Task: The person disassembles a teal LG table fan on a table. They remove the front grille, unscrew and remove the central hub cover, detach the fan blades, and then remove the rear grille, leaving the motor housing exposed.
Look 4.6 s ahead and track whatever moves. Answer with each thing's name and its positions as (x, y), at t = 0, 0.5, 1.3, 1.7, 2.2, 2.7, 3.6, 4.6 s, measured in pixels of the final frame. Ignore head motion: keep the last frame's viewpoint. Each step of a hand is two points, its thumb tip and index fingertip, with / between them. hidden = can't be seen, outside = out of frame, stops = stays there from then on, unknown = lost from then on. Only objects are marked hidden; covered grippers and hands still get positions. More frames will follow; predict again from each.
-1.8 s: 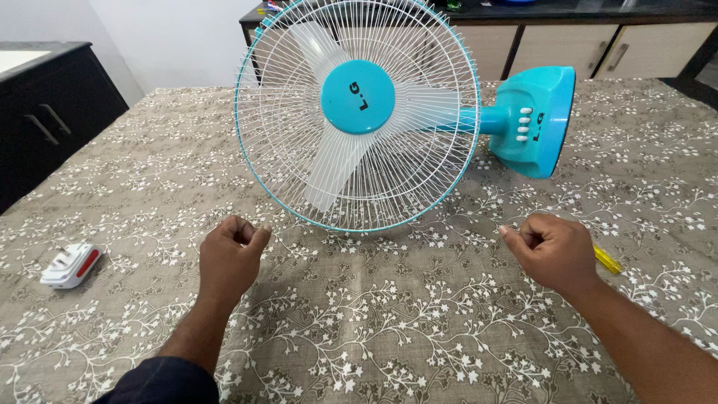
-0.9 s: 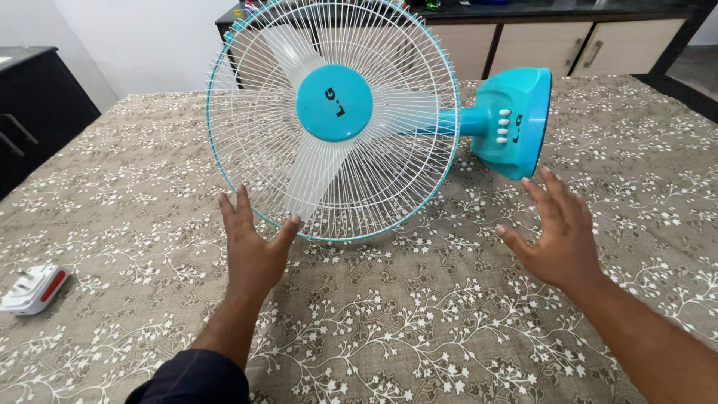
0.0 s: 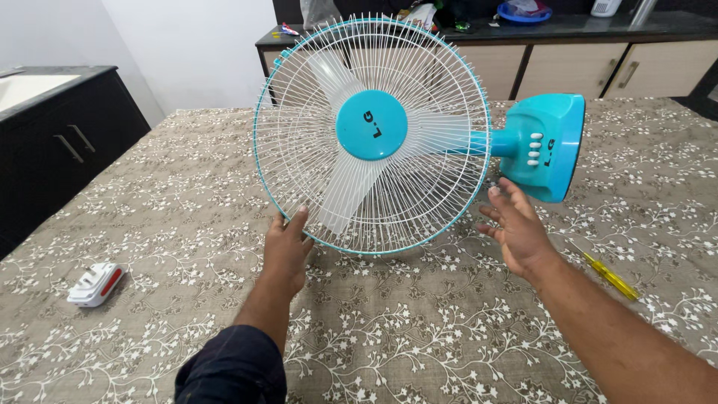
white wire front grille: (371, 132) (373, 133) (387, 136) (386, 133) (387, 135) (390, 141) (386, 137) (385, 136)
teal round LG hub cover: (371, 125) (374, 126) (394, 131) stops
left hand: (304, 211)/(286, 210) (303, 206)/(286, 204) (305, 197)/(273, 192) (314, 205)/(273, 196) (311, 197)/(288, 193) (318, 206)/(293, 200) (292, 226)/(290, 224) (332, 256)/(302, 232)
right hand: (494, 192)/(499, 182) (480, 194)/(488, 182) (498, 180)/(485, 182) (485, 193)/(489, 180) (485, 188)/(491, 183) (475, 202)/(490, 191) (421, 247)/(428, 228) (376, 266)/(360, 255)

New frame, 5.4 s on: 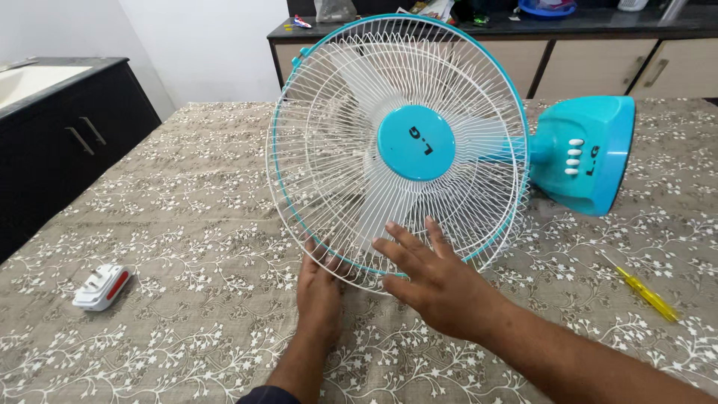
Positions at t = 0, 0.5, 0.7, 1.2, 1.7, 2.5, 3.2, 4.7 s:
white wire front grille: (406, 155) (407, 155) (404, 154) (463, 126) (481, 154) (471, 183) (552, 142) (482, 385)
teal round LG hub cover: (416, 143) (416, 142) (412, 142) (482, 117) (499, 149) (483, 188) (519, 187) (479, 370)
teal table fan body: (451, 149) (453, 146) (453, 146) (453, 146) (450, 145) (431, 131) (436, 143) (436, 143)
left hand: (332, 256)/(315, 236) (287, 242)/(312, 250) (286, 236)/(308, 245) (313, 204)/(335, 219) (333, 238)/(360, 250) (320, 220)/(327, 224) (288, 208)/(330, 214) (308, 289)/(301, 274)
right hand: (403, 290)/(396, 280) (411, 314)/(403, 287) (444, 292)/(460, 242) (593, 210)/(556, 213) (621, 224)/(587, 233) (638, 243)/(593, 241) outside (703, 360)/(710, 318)

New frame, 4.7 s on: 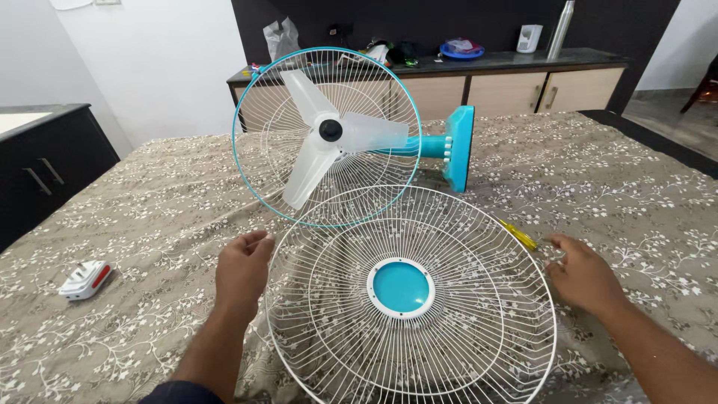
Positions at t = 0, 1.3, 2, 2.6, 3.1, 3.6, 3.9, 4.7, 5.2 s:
white wire front grille: (404, 297) (406, 282) stops
yellow screwdriver: (516, 233) (441, 195) (433, 233) (434, 235) (420, 243) stops
left hand: (270, 240)/(265, 234) (402, 263)/(403, 242) (395, 262)/(398, 249) (397, 257)/(399, 247) (420, 231)/(435, 220) (428, 251)/(411, 241) (428, 249)/(440, 231) (423, 246)/(431, 229) (421, 241)/(425, 230)
right hand: (544, 261)/(547, 235) (449, 194)/(446, 195) (427, 233)/(427, 233) (427, 241)/(426, 239) (419, 258)/(415, 254) (418, 261)/(413, 250) (418, 265)/(412, 255) (423, 260)/(410, 247) (422, 259)/(412, 250)

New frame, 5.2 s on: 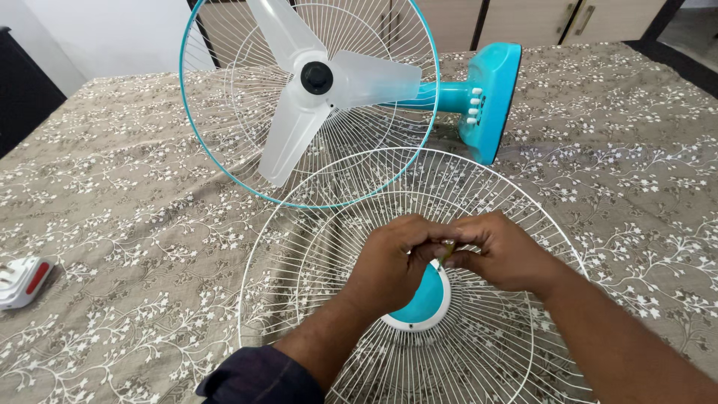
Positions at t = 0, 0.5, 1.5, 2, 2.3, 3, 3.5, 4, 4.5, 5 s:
yellow screwdriver: (447, 251) (450, 249) (448, 238) (451, 236) (450, 234) (447, 236) (454, 241) (451, 236) (448, 240) (472, 213)
left hand: (448, 253)/(455, 238) (454, 251)/(467, 230) (411, 270)/(407, 242) (411, 272)/(407, 241) (411, 271)/(408, 241) (412, 276)/(408, 241) (433, 269)/(439, 261) (439, 278)/(438, 267) (435, 268)/(439, 257) (440, 272)/(441, 269)
right hand: (443, 264)/(429, 250) (445, 265)/(437, 252) (451, 231)/(440, 210) (450, 230)/(442, 213) (454, 231)/(445, 210) (454, 226)/(440, 208) (453, 233)/(443, 214) (452, 229)/(444, 203) (449, 234)/(439, 216) (483, 199)/(481, 179)

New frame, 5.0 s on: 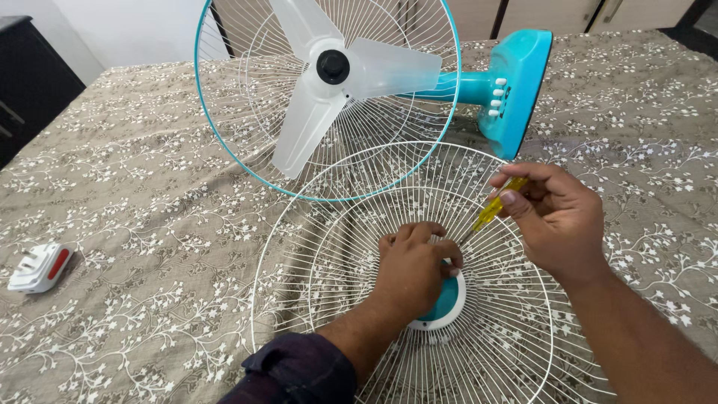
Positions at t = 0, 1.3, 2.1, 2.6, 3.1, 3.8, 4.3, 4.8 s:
teal round LG hub cover: (432, 293) (427, 291) (425, 288) (415, 252) stops
yellow screwdriver: (491, 210) (424, 214) (411, 229) (406, 234) (401, 229) (401, 233) (396, 234) (401, 231)
small metal screw: (453, 267) (429, 325) (429, 325) (429, 325) (429, 325) (429, 325) hidden hidden
left hand: (454, 269)/(456, 266) (373, 260)/(393, 246) (390, 248)/(394, 243) (394, 233)/(403, 223) (402, 249)/(406, 240) (404, 254)/(407, 249) (410, 254)/(388, 248) (405, 250)/(407, 240)
right hand: (504, 195)/(503, 174) (427, 193)/(422, 172) (414, 223)/(411, 199) (403, 237)/(403, 213) (408, 231)/(392, 201) (406, 235)/(391, 219) (394, 242)/(381, 214) (409, 236)/(390, 213)

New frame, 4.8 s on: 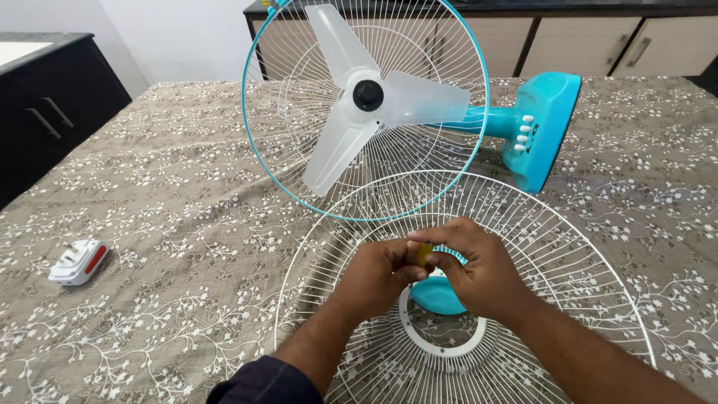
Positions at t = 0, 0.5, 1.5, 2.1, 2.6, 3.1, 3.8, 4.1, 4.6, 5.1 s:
teal round LG hub cover: (441, 282) (441, 282) (441, 282) (441, 282) (441, 282) (441, 282) (441, 282) (426, 285) (430, 296) (430, 299)
left hand: (425, 274)/(428, 264) (433, 282)/(430, 263) (430, 281)/(424, 264) (429, 287)/(417, 275) (431, 284)/(419, 273) (431, 291)/(417, 267) (413, 290)/(405, 285) (405, 289)/(403, 286) (411, 283)/(403, 275) (413, 282)/(403, 276)
right hand: (431, 261)/(414, 236) (422, 266)/(412, 240) (430, 263)/(415, 235) (425, 275)/(410, 246) (419, 273)/(415, 246) (430, 264)/(424, 244) (442, 312)/(436, 311) (446, 327)/(436, 323) (444, 343)/(439, 335) (447, 345)/(443, 337)

